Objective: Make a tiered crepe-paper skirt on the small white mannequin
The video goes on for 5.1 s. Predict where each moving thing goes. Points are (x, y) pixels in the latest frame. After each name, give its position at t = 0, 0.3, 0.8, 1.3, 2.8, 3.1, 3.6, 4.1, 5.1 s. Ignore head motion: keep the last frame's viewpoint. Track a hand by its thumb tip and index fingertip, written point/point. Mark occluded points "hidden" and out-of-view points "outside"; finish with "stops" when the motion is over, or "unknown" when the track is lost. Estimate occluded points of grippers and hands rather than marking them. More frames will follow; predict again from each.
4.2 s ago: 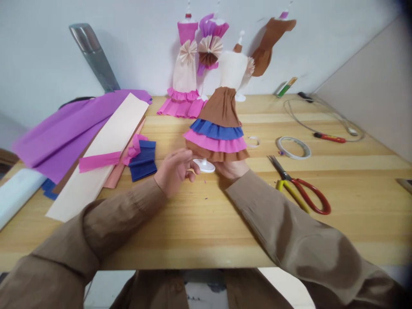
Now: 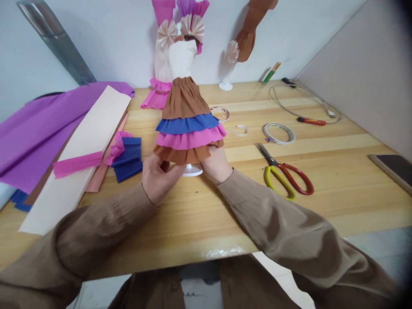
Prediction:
small white mannequin with tiered brown, blue and pink paper skirt: (187, 107) (184, 121) (173, 110) (172, 118) (181, 105) (183, 106) (189, 110) (172, 105) (180, 139)
left hand: (189, 163)/(182, 162) (189, 158)/(186, 163) (186, 156)/(183, 152) (185, 154)/(182, 153) (179, 160)/(177, 143) (181, 160)/(179, 144) (185, 161)/(184, 141) (180, 156)/(175, 139) (190, 163)/(184, 162)
right hand: (185, 137)/(188, 141) (176, 139)/(188, 142) (183, 153)/(183, 148) (185, 143)/(189, 149) (200, 132)/(187, 125) (205, 128)/(188, 121) (199, 131)/(195, 119) (202, 127)/(187, 121) (187, 150)/(184, 152)

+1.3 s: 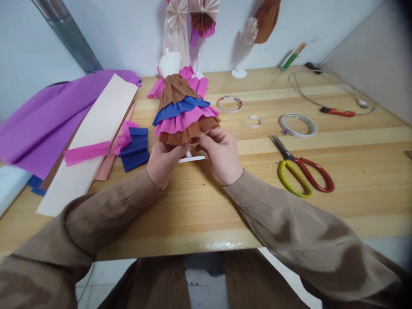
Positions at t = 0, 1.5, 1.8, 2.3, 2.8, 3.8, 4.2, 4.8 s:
small white mannequin with tiered brown, blue and pink paper skirt: (180, 105) (190, 90) (192, 91) (198, 97) (180, 90) (188, 128) (187, 136) (190, 137)
left hand: (192, 144)/(189, 144) (186, 151)/(184, 134) (188, 151)/(186, 135) (192, 152)/(191, 132) (187, 147)/(182, 129) (198, 154)/(191, 153) (189, 160)/(172, 173) (190, 143)/(192, 130)
right hand: (193, 133)/(197, 139) (211, 119)/(196, 113) (217, 115)/(197, 108) (209, 118)/(205, 106) (214, 113)/(196, 108) (195, 138)/(192, 142) (188, 154)/(192, 157) (188, 159)/(197, 160)

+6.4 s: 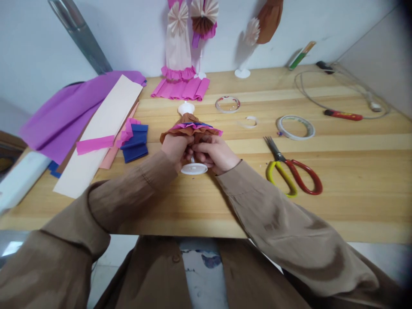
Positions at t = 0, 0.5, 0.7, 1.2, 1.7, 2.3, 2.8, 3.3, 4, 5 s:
small white mannequin with tiered brown, blue and pink paper skirt: (190, 130) (191, 131) (191, 131) (190, 132) (189, 134) (190, 134) (186, 132) (183, 133) stops
left hand: (195, 138)/(195, 135) (193, 139)/(196, 135) (192, 139)/(197, 136) (194, 141)/(201, 139) (188, 135)/(192, 139) (189, 132)/(188, 130) (181, 131)/(176, 141) (172, 133)/(173, 139) (170, 130)/(171, 136) (170, 121)/(169, 119)
right hand: (191, 150)/(194, 148) (211, 146)/(213, 150) (209, 133)/(205, 123) (196, 115)/(202, 117) (196, 117)/(201, 119) (193, 119)/(199, 123) (192, 120)/(197, 122) (193, 118)/(197, 122) (192, 119)/(197, 123) (190, 121)/(196, 125)

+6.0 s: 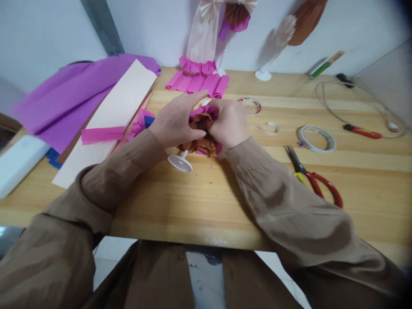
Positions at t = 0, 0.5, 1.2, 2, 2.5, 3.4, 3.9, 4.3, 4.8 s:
small white mannequin with tiered brown, blue and pink paper skirt: (198, 133) (200, 133) (200, 131) (207, 130) (203, 129) (201, 126) (203, 126) (203, 126) (200, 127)
left hand: (197, 128)/(206, 99) (199, 118)/(193, 121) (198, 119)/(187, 126) (201, 125)/(206, 112) (216, 138)/(225, 134) (212, 132)/(212, 127) (213, 130)/(213, 126) (212, 137)/(210, 129) unknown
right hand: (202, 117)/(198, 118) (199, 118)/(202, 122) (217, 133)/(215, 124) (226, 127)/(222, 128) (225, 141)/(215, 135) (221, 122)/(213, 127) (220, 128)/(212, 126) (218, 131)/(219, 129) (211, 132)/(215, 109)

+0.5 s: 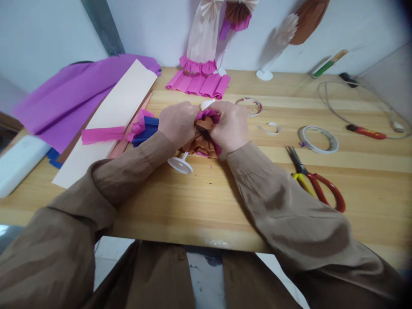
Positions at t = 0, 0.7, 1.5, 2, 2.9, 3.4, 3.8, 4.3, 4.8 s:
left hand: (199, 118)/(193, 121) (198, 119)/(186, 126) (201, 125)/(205, 112) (216, 139)/(224, 134) (212, 133)/(212, 127) (213, 130)/(213, 126) (212, 137)/(210, 129) unknown
right hand: (199, 118)/(201, 123) (216, 134)/(215, 124) (226, 127)/(222, 128) (225, 141)/(214, 136) (221, 122)/(213, 127) (220, 128)/(212, 126) (218, 132)/(219, 129) (211, 132)/(215, 109) (210, 132)/(215, 113)

